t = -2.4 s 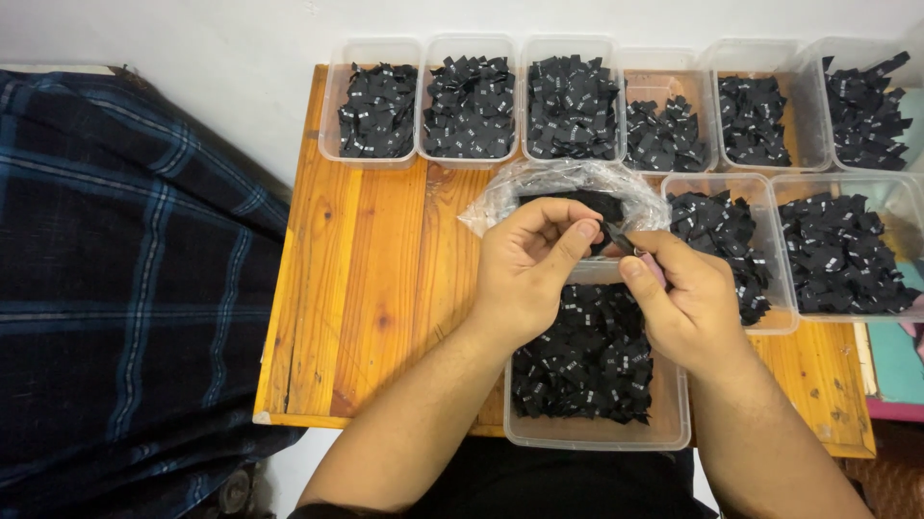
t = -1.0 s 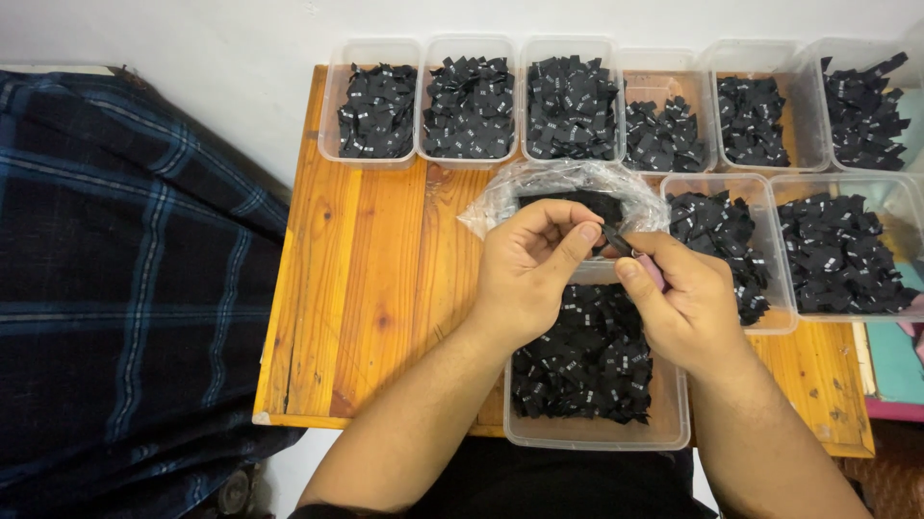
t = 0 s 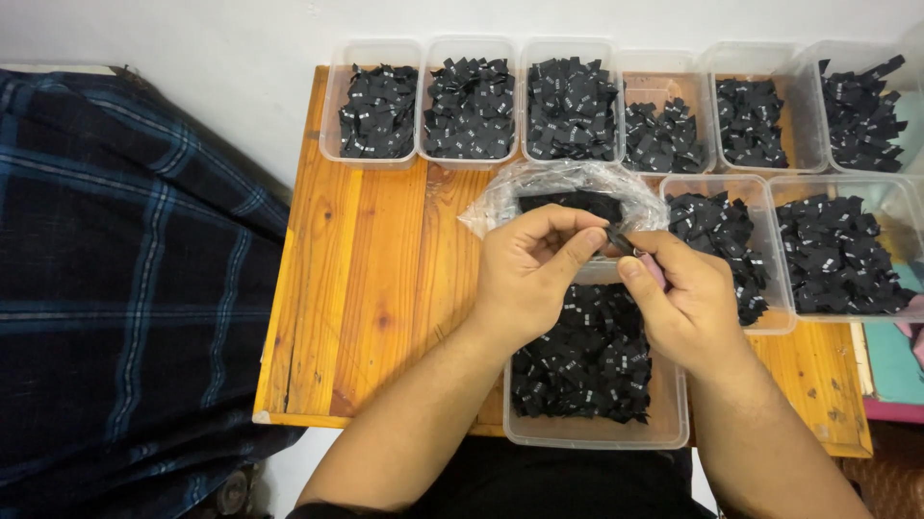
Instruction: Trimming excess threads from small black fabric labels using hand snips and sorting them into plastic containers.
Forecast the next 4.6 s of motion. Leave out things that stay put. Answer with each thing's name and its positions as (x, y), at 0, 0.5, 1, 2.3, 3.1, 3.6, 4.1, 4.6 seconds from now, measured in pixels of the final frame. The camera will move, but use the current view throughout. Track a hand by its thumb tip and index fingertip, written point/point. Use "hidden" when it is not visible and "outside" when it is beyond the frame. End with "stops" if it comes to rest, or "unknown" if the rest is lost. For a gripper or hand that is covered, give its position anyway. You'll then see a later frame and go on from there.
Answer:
pink-handled thread snips: (642, 259) (642, 259) (643, 258) (644, 260) (647, 255) (648, 246) (643, 248) (678, 259)
small black fabric label: (611, 232) (611, 232) (611, 232) (612, 233) (613, 233) (592, 221) (584, 213) (616, 242)
left hand: (607, 228)/(608, 224) (606, 229)/(608, 225) (606, 228)/(608, 224) (608, 233)/(611, 227) (607, 231)/(609, 223) (578, 216)/(581, 196) (571, 212)/(570, 197) (620, 251)/(607, 218)
right hand: (629, 256)/(620, 253) (627, 258)/(618, 255) (627, 252)/(617, 252) (630, 257)/(619, 257) (637, 252)/(619, 249) (643, 250)/(647, 205) (627, 254)/(621, 211) (640, 250)/(633, 235)

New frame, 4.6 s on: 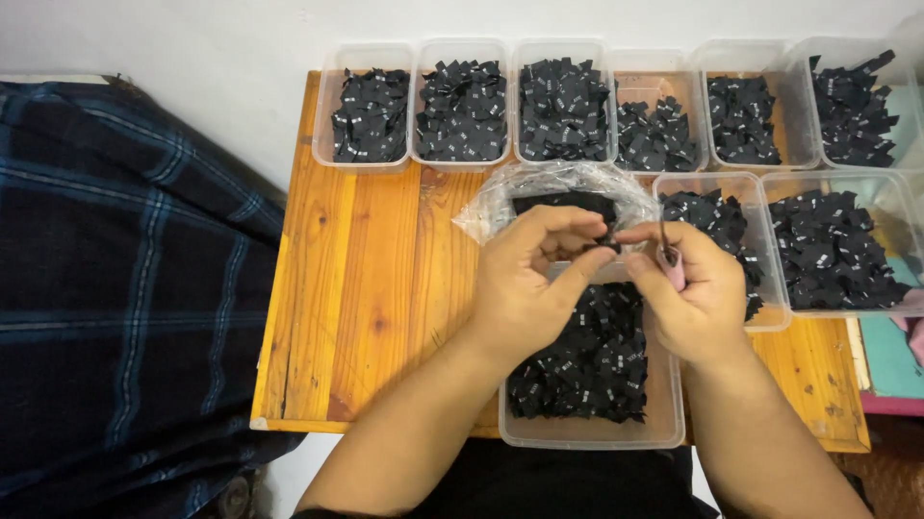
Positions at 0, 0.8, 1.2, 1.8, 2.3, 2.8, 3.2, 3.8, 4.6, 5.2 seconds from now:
pink-handled thread snips: (670, 258) (704, 249) (762, 252) (893, 279) (849, 284) (786, 291) (752, 298) (683, 303) (644, 247) (652, 245)
small black fabric label: (608, 242) (638, 251) hidden hidden hidden hidden hidden hidden hidden hidden
small black fabric label: hidden hidden hidden hidden hidden hidden hidden (609, 291) (591, 251) (596, 237)
left hand: (611, 251)/(597, 218) (599, 256)/(613, 249) (602, 307)/(605, 311) (568, 316)/(581, 323) (537, 317)/(561, 323) (561, 312)/(581, 315) (593, 303)/(616, 283) (601, 297)/(618, 245) (580, 249)/(578, 211) (593, 241)/(589, 226)
right hand: (632, 250)/(625, 235) (661, 239)/(660, 240) (728, 238)/(726, 238) (874, 270)/(905, 241) (812, 264)/(812, 238) (746, 270)/(750, 246) (692, 298)/(688, 272) (646, 313)/(646, 311) (603, 257)/(604, 258) (602, 246)/(604, 238)

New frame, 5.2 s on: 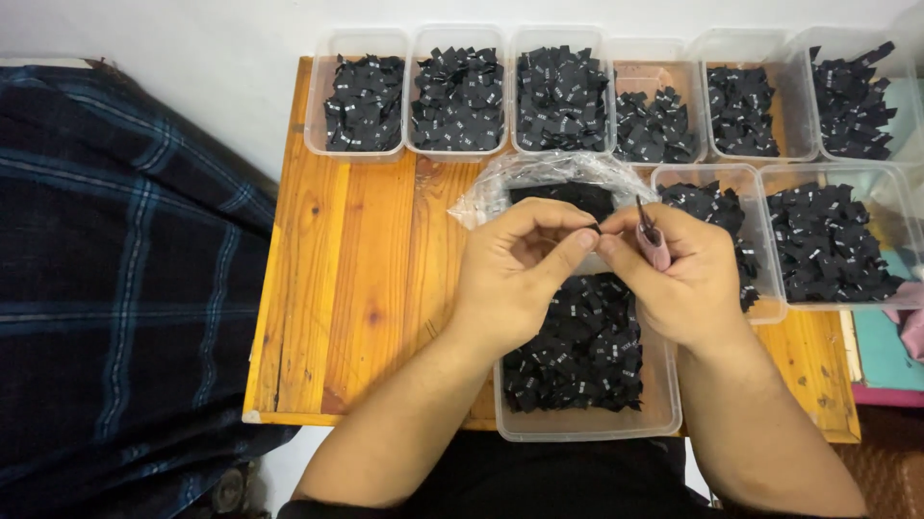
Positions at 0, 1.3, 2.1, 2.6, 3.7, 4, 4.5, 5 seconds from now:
pink-handled thread snips: (651, 238) (631, 242) (631, 243) (632, 242) (633, 243) (635, 241) stops
left hand: (592, 234)/(589, 218) (576, 221)/(578, 224) (571, 222)/(578, 227) stops
right hand: (601, 238)/(603, 230) (620, 243)/(612, 240) (618, 242)/(615, 244) (613, 237)/(603, 245) (614, 238)/(601, 247) (623, 246)/(616, 227) (617, 248)/(608, 236) (625, 240)/(609, 235)

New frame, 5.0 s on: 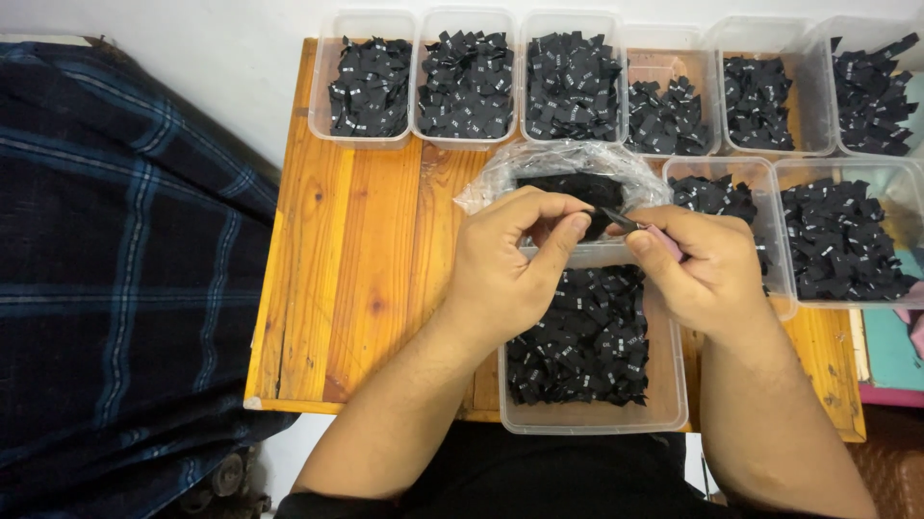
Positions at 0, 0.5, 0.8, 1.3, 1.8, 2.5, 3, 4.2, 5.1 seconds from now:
small black fabric label: (593, 215) (592, 214) (594, 214) (594, 217) (593, 217) (591, 209) (590, 211) (564, 198) (574, 200)
left hand: (581, 217)/(587, 216) (582, 216)/(589, 208) (586, 219)/(590, 211) (585, 221)/(591, 212) (584, 220)/(590, 213) (584, 218)/(594, 194) (580, 219)/(593, 196) (554, 200)/(555, 195) (569, 203)/(571, 192)
right hand: (635, 231)/(619, 225) (630, 239)/(626, 227) (625, 239)/(627, 223) (622, 239)/(622, 224) (622, 239)/(622, 226) (634, 227)/(620, 218) (633, 223)/(625, 220) (624, 219)/(639, 198) (624, 232)/(610, 223)

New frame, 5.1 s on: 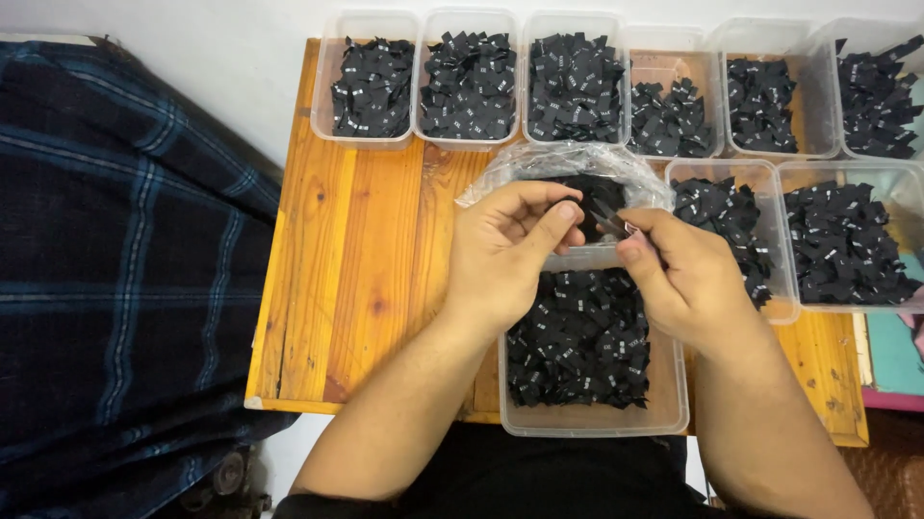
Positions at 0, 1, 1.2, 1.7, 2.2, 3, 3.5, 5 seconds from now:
small black fabric label: (576, 203) (590, 213) (590, 213) (590, 212) (590, 212) (593, 213) (599, 217) (577, 203)
left hand: (571, 206)/(574, 195) (582, 217)/(590, 206) (582, 217)/(590, 207) (580, 215)/(589, 204) (581, 215)/(589, 204) (585, 218)/(590, 205) (588, 222)/(597, 208) (568, 207)/(576, 195)
right hand: (626, 235)/(613, 226) (629, 235)/(617, 234) (630, 235)/(618, 233) (631, 229)/(618, 236) (630, 235)/(620, 238) (634, 232)/(620, 236) (631, 236)/(621, 238) (634, 233)/(623, 185)

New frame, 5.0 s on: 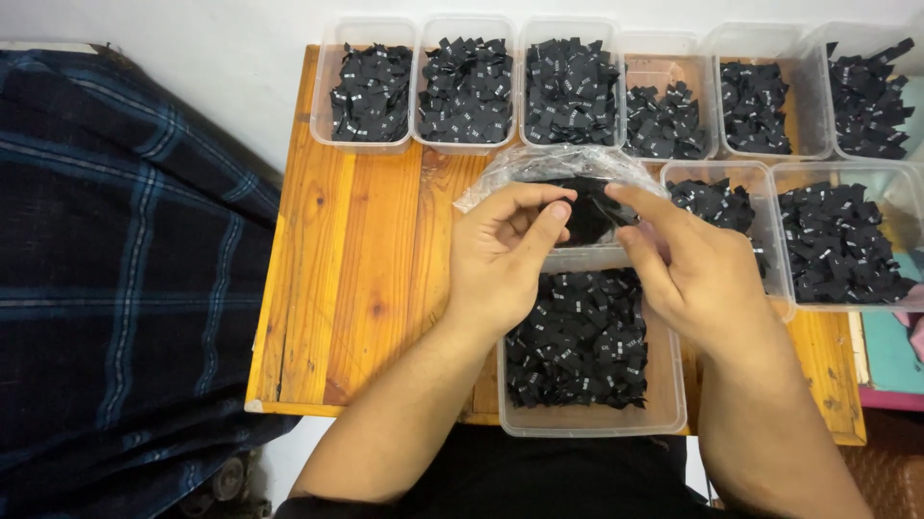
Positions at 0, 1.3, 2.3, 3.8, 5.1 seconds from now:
pink-handled thread snips: (635, 225) (668, 247) (744, 253) (775, 282) (679, 205)
small black fabric label: (573, 205) (611, 240) (674, 231) hidden hidden
left hand: (564, 208)/(572, 196) (594, 249)/(606, 211) (578, 228)/(587, 206) (617, 305)/(615, 305) (578, 221)/(580, 194)
right hand: (630, 234)/(618, 187) (628, 241)/(628, 235) (727, 234)/(727, 227) (721, 270)/(703, 253) (623, 207)/(624, 222)

